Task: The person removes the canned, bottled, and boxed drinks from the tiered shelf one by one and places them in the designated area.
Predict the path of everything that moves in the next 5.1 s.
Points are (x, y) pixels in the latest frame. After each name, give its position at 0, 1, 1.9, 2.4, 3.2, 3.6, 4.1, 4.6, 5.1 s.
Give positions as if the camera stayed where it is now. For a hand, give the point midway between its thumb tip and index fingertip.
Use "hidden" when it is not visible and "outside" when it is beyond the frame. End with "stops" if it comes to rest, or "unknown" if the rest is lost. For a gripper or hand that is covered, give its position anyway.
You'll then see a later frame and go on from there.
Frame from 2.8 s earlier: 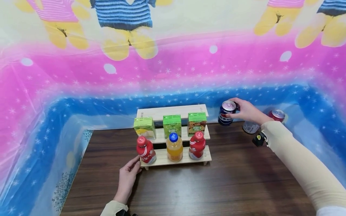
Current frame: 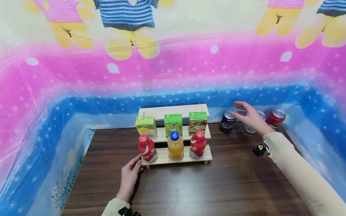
green and brown drink carton: (198, 123) (198, 123) (198, 123) (198, 123) (206, 123) (220, 123) (238, 126) (259, 129) (275, 133)
right hand: (226, 108) (206, 113) (198, 116) (197, 116) (206, 115) (219, 115) (237, 118) (259, 121) (274, 126)

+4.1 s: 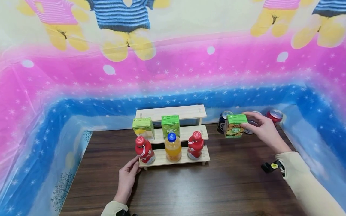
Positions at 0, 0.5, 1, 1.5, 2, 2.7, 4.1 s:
green and brown drink carton: (236, 126) (256, 129) (272, 133) (276, 137) stops
right hand: (235, 118) (256, 121) (271, 126) (274, 129) unknown

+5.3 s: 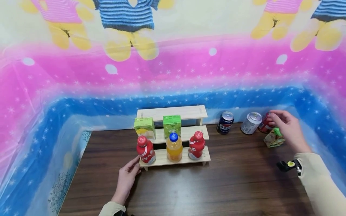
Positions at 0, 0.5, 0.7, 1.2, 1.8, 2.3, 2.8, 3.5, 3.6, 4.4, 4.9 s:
bright green drink carton: (172, 126) (172, 126) (172, 126) (172, 126) (172, 126) (172, 126) (172, 126) (172, 126) (172, 126) (178, 125) (192, 124)
right hand: (260, 113) (243, 108) (238, 105) (220, 101) (200, 102) (188, 108) (180, 115) (173, 120) (172, 121) (176, 119) (191, 117)

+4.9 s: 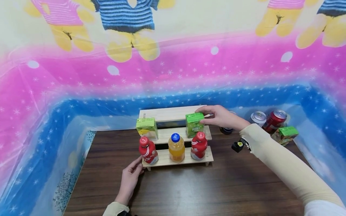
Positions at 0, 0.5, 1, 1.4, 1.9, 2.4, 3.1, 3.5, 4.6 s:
bright green drink carton: (195, 124) (216, 122) (235, 126) (247, 129) (254, 136) (257, 137) (260, 136) (261, 136) (264, 139)
right hand: (193, 117) (214, 116) (234, 119) (245, 122) (251, 130) (254, 131) (259, 130) (260, 130) (263, 132)

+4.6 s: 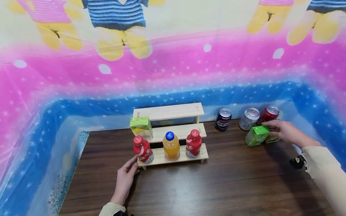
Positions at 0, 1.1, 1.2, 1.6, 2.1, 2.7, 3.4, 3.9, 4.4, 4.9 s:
right hand: (257, 128) (226, 115) (221, 115) (202, 111) (180, 106) (165, 107) (152, 111) (146, 113) (140, 121) (142, 122)

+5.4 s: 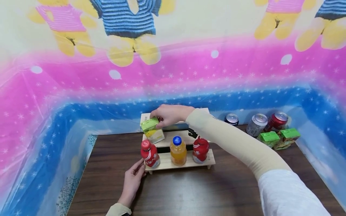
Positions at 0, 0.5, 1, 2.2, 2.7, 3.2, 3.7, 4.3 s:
yellow-green lemon drink carton: (152, 130) (160, 122) (178, 111) (227, 117) (236, 128) (236, 138) (235, 142) (236, 141)
right hand: (151, 123) (159, 114) (176, 106) (225, 111) (235, 121) (234, 131) (233, 135) (235, 135)

